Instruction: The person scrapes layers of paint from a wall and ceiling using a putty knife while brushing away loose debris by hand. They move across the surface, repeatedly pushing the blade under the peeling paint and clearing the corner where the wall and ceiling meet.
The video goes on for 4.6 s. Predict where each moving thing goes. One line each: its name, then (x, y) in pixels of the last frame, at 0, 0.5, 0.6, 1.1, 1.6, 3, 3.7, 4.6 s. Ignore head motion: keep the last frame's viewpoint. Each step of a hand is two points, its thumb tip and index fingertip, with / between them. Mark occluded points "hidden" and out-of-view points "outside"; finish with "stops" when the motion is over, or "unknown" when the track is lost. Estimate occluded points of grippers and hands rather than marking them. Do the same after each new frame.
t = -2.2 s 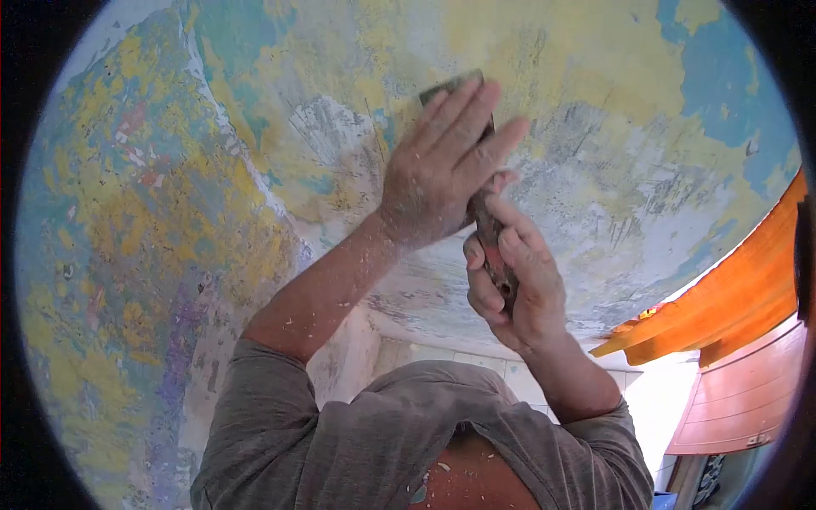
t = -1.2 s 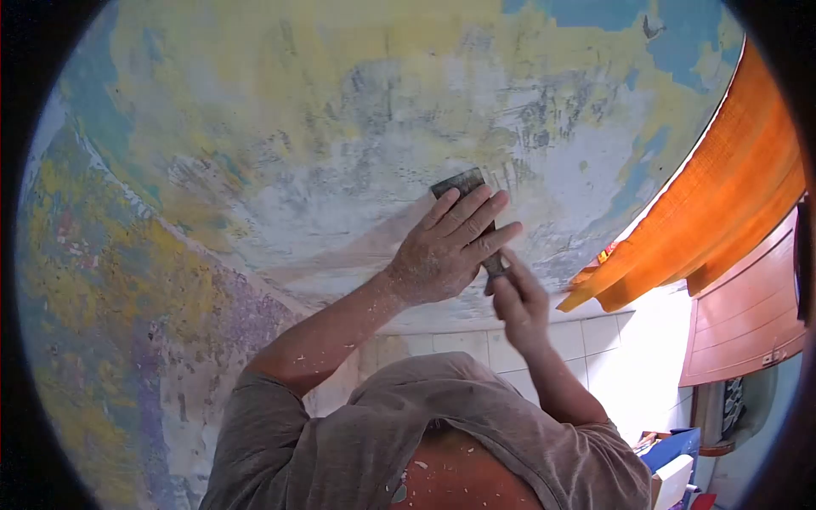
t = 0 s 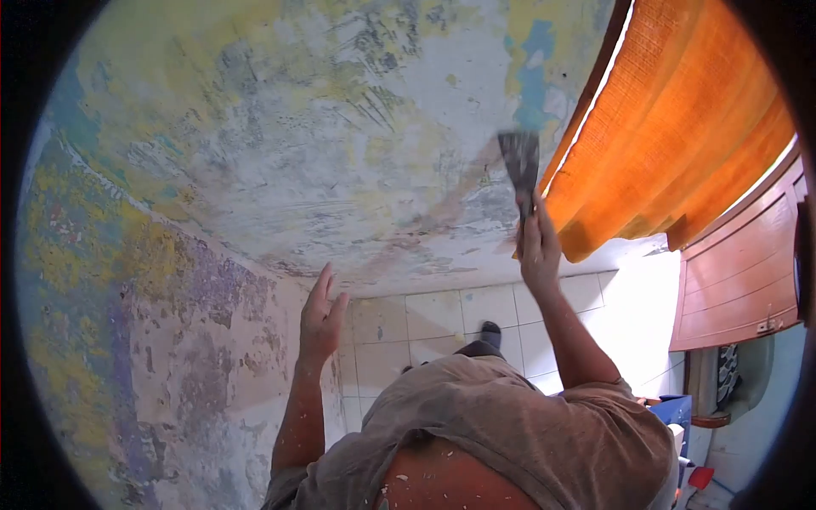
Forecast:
metal putty knife: (524, 182) (543, 183) (534, 157) (537, 133) (553, 133) (512, 198) (486, 213) (400, 188)
left hand: (345, 297)/(328, 268) (516, 221)/(509, 210) (537, 189)/(540, 181) (548, 153)/(559, 167) (563, 152)/(559, 160) (509, 231)/(512, 236) (525, 49)/(496, 2) (272, 150)/(229, 157)
right hand: (530, 220)/(533, 191) (560, 217)/(553, 188) (555, 195)/(550, 159) (554, 174)/(537, 145) (569, 176)/(550, 151) (526, 205)/(508, 200) (495, 216)/(483, 211) (424, 199)/(412, 198)

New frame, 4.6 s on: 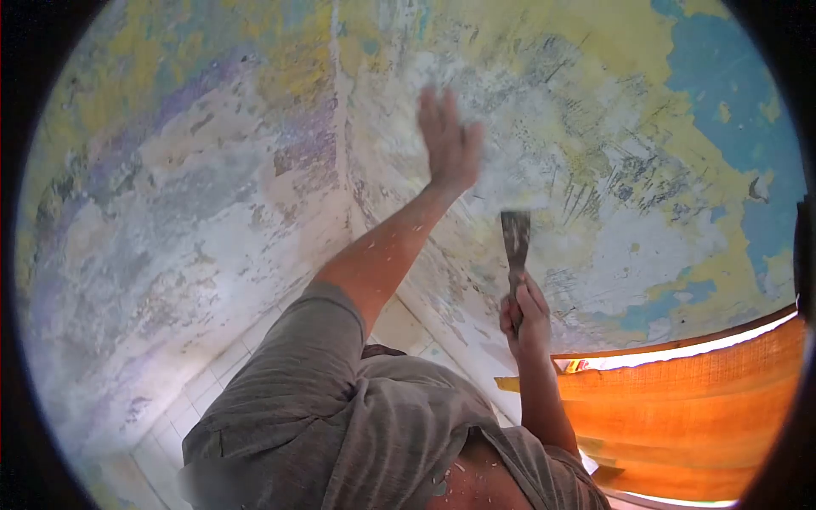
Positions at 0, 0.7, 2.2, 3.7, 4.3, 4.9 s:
metal putty knife: (516, 258) (544, 292) (550, 266) (716, 193) (745, 177) hidden
left hand: (480, 126)/(448, 88) (652, 201)/(676, 134) (530, 34)/outside unknown
right hand: (522, 284)/(514, 272) (543, 323)/(538, 303) (541, 291)/(559, 268) (701, 247)/(721, 222) (737, 223)/(750, 201) unknown

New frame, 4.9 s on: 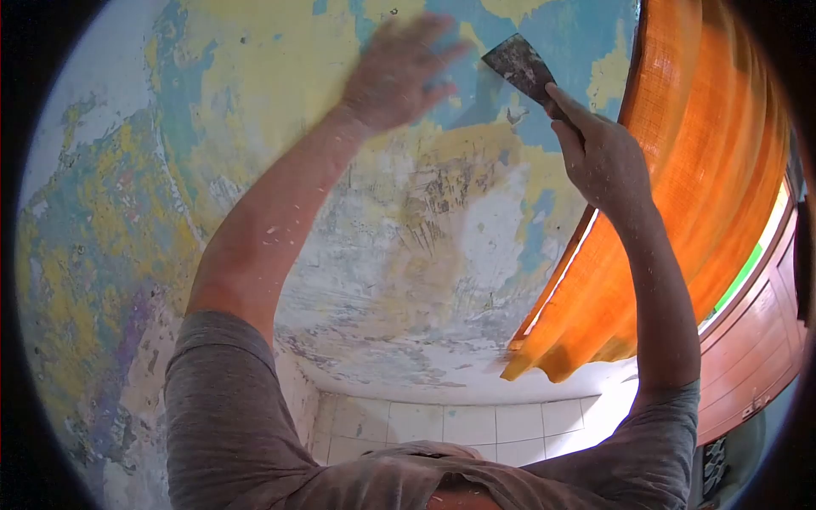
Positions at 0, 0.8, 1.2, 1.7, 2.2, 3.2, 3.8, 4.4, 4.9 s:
metal putty knife: (537, 83) (455, 32) (531, 47) (575, 41) (601, 70) (589, 190) (588, 190) (610, 119) (530, 160)
left hand: (448, 81)/(462, 39) (346, 116)/(341, 66) (373, 48)/outside (487, 60)/(503, 15) (461, 90)/(487, 49) (426, 125)/(446, 85) (420, 132)/(440, 92) (420, 133)/(440, 92) (372, 178)/(386, 142)
right hand: (560, 120)/(552, 86) (495, 69)/(484, 40) (554, 80)/(549, 57) (603, 84)/(597, 62) (617, 112)/(615, 85) (593, 230)/(600, 201) (589, 232)/(599, 207) (615, 158)/(624, 136) (532, 202)/(537, 171)

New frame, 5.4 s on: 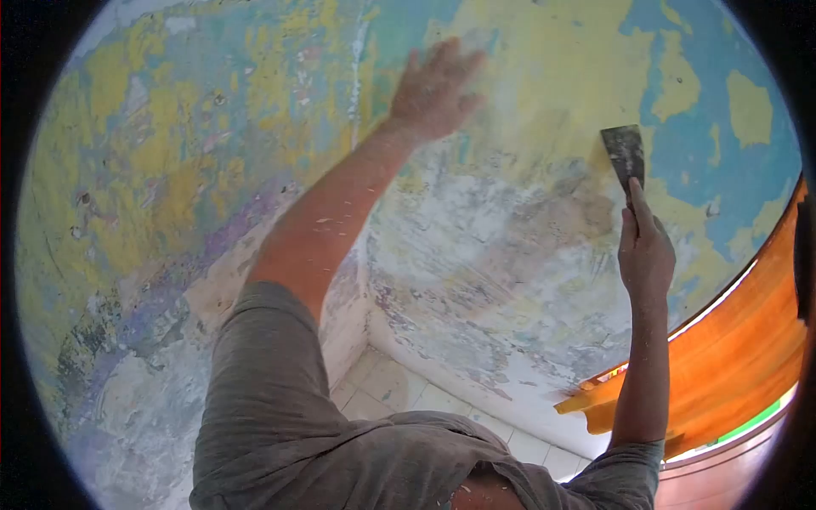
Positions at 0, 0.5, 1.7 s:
metal putty knife: (629, 168) (416, 43) (308, 31)
left hand: (485, 107)/(492, 65) (223, 67)/(227, 23) (120, 100)/(125, 49)
right hand: (628, 214)/(634, 181) (434, 74)/(433, 50) (315, 51)/(319, 35)

